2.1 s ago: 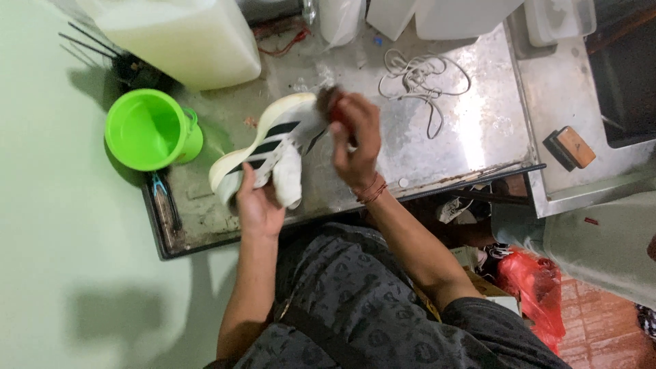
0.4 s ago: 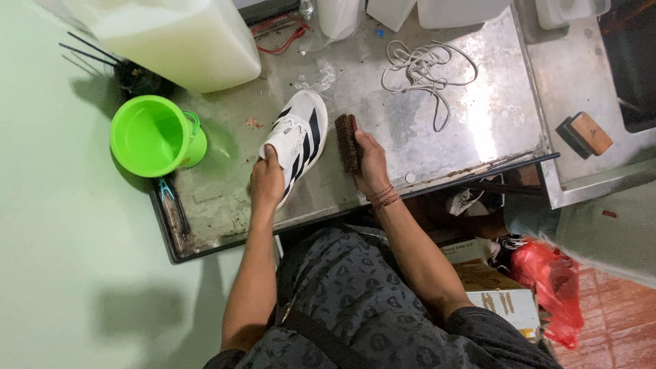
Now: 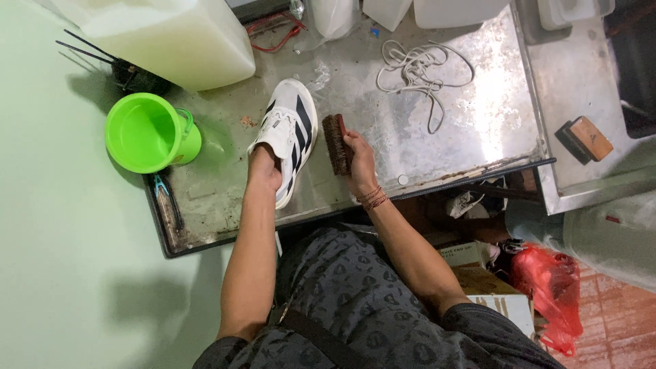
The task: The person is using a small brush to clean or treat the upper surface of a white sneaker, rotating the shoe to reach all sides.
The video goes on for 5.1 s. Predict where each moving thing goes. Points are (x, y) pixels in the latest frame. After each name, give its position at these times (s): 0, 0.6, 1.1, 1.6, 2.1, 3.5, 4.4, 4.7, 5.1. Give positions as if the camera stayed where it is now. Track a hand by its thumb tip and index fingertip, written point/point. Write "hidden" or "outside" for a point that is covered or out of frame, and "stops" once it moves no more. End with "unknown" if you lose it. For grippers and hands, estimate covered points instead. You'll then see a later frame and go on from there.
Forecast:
white sneaker with black stripes: (288, 135) (292, 123) (297, 136) (263, 150) (243, 153) (225, 163) (253, 156) (248, 155) (254, 147)
small red-brown scrub brush: (336, 144) (302, 98) (338, 68) (278, 140) (301, 102) (293, 93) (279, 111) (257, 127) (290, 81)
left hand: (282, 140)/(289, 127) (288, 129)/(299, 111) (278, 142)/(293, 125) (294, 158)/(306, 160) (300, 173)/(282, 134) (287, 180)/(260, 139) (289, 174)/(277, 143) (285, 171)/(288, 144) (266, 175)/(271, 153)
right hand: (346, 134)/(341, 132) (317, 115)/(309, 96) (336, 97)/(335, 85) (301, 147)/(287, 136) (310, 117)/(299, 113) (309, 116)/(290, 113) (301, 126)/(287, 119) (284, 132)/(271, 130) (303, 105)/(300, 93)

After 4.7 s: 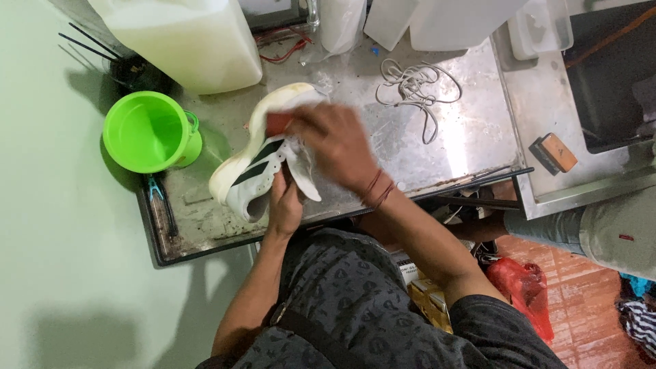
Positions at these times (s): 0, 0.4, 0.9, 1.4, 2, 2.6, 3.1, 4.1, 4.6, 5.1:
white sneaker with black stripes: (262, 154) (267, 147) (271, 144) (265, 140) (230, 157) (213, 159) (219, 157) (232, 136) (249, 128) (267, 123)
small red-brown scrub brush: (281, 123) (315, 81) (327, 72) (298, 77) (331, 84) (298, 93) (311, 77) (298, 117) (303, 120) (301, 99)
left hand: (300, 169)/(301, 145) (278, 175)/(283, 153) (253, 166)/(265, 140) (247, 166)/(250, 137) (273, 182)/(254, 146) (265, 186)/(245, 150) (255, 184)/(251, 157) (225, 187)/(230, 158) (214, 149)/(232, 118) (236, 147)/(258, 124)
right hand: (306, 129)/(294, 127) (326, 104)/(324, 93) (336, 92)/(334, 72) (316, 105)/(317, 76) (341, 94)/(328, 84) (313, 100)/(299, 93) (320, 102)/(311, 72) (308, 129)/(303, 102) (314, 135)/(302, 113) (319, 115)/(304, 91)

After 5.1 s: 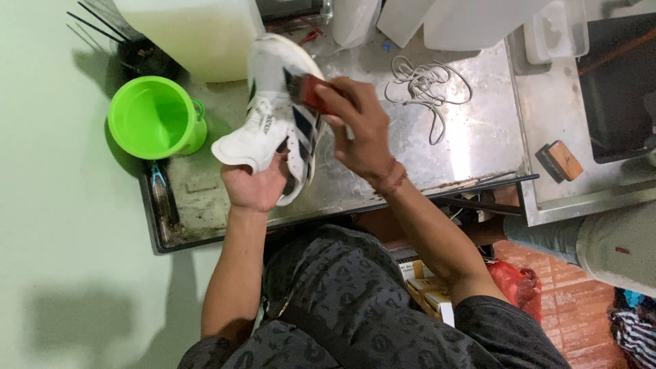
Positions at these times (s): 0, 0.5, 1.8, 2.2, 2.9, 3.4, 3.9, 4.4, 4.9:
white sneaker with black stripes: (275, 115) (268, 104) (289, 109) (299, 107) (302, 136) (311, 132) stops
small red-brown scrub brush: (311, 93) (299, 146) (299, 86) (296, 130) (325, 126) (346, 128) (359, 107) (317, 130) (341, 95)
left hand: (242, 138)/(265, 116) (236, 125)/(259, 101) (226, 124)/(284, 101) (220, 129)/(298, 104) (267, 135)/(305, 124) (295, 129)/(309, 119) (287, 125)/(306, 113) (286, 129)/(307, 117) (287, 131)/(309, 119)
right hand: (328, 110)/(315, 85) (313, 142)/(298, 124) (307, 128)/(295, 107) (313, 131)/(304, 119) (334, 125)/(331, 114) (324, 148)/(335, 131) (350, 112)/(357, 98) (337, 130)/(335, 115) (344, 119)/(344, 102)

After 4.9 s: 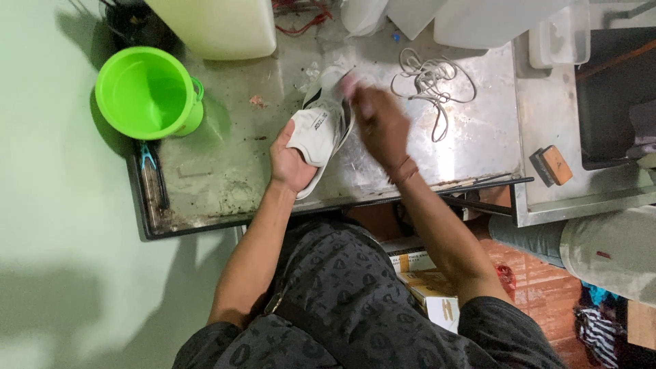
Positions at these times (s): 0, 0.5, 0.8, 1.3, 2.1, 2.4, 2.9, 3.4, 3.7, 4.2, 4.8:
white sneaker with black stripes: (320, 125) (314, 126) (309, 126) (302, 120) (286, 120) (291, 118) (288, 115) (288, 118) (291, 118) (293, 123) (289, 124)
small red-brown scrub brush: (351, 88) (354, 92) (350, 85) (307, 161) (318, 127) (306, 134) (298, 186) (301, 132) (301, 138) (314, 137) (317, 152)
left hand: (290, 121)/(314, 110) (274, 119)/(298, 105) (269, 118)/(293, 106) (257, 112)/(280, 101) (267, 108)/(284, 98) (286, 109)/(295, 107) (285, 107)/(287, 117) (285, 110)/(282, 103) (290, 107)/(287, 112) (311, 105)/(291, 122) (283, 131)/(280, 157)
right hand: (351, 113)/(353, 96) (352, 113)/(351, 104) (348, 108)/(348, 93) (323, 164)/(317, 149) (321, 150)/(315, 141) (322, 149)/(310, 140) (316, 183)/(299, 166) (313, 162)/(307, 133) (306, 175)/(306, 144) (321, 165)/(313, 154) (324, 202)/(304, 173)

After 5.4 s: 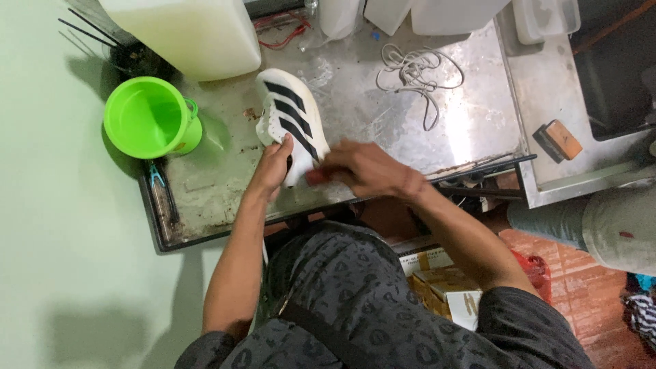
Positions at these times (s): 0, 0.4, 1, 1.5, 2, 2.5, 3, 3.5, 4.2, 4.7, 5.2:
white sneaker with black stripes: (291, 123) (303, 117) (222, 113) (240, 113) (268, 106) (280, 110) (247, 124) (231, 127) (219, 145) (212, 152) (210, 156)
small red-brown scrub brush: (320, 175) (363, 100) (380, 94) (302, 148) (350, 89) (298, 111) (298, 127) (266, 114) (285, 121) (246, 116) (273, 141)
left hand: (290, 126)/(295, 153) (305, 110)/(317, 109) (259, 118)/(255, 100) (251, 126)/(270, 124) (250, 119)/(265, 110) (248, 125)/(263, 110) (208, 135)/(218, 130) (176, 141)/(211, 122) (214, 148)/(209, 137) (222, 153)/(233, 150) (223, 157)/(223, 153)
right hand: (335, 176)/(322, 172) (364, 124)/(367, 100) (380, 112)/(375, 92) (325, 157)/(313, 135) (355, 113)/(346, 88) (319, 123)/(311, 102) (304, 134)/(296, 116) (276, 135)/(270, 110) (294, 134)/(283, 126) (266, 135)/(253, 120) (288, 152)/(271, 140)

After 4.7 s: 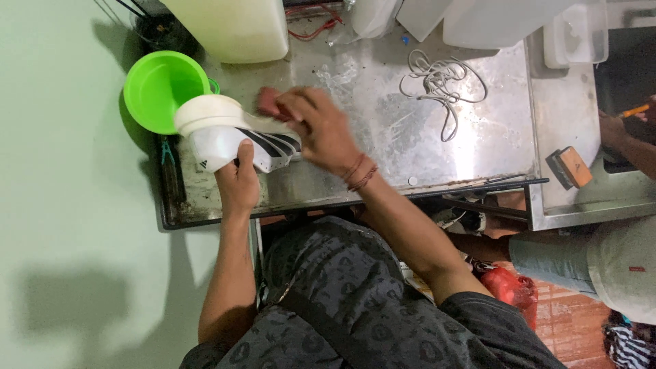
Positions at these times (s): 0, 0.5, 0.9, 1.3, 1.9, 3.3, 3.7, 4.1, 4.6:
white sneaker with black stripes: (234, 135) (230, 139) (229, 162) (239, 168) (258, 136) (301, 154) (314, 139) (316, 132) (308, 132)
small red-brown scrub brush: (273, 104) (293, 132) (311, 127) (311, 113) (357, 109) (365, 141) (341, 150) (341, 144) (339, 113)
left hand: (244, 138)/(254, 135) (243, 142)/(242, 138) (246, 160)/(255, 179) (259, 169)/(269, 199) (282, 143)/(285, 135) (293, 153)/(290, 155) (306, 143)/(302, 135) (333, 142)/(323, 135) (283, 129)/(307, 120)
right hand: (290, 125)/(279, 108) (306, 144)/(292, 131) (313, 138)/(304, 123) (314, 134)/(303, 114) (362, 132)/(362, 108) (369, 142)/(379, 129) (345, 145)/(353, 131) (344, 144)/(352, 131) (342, 132)/(340, 115)

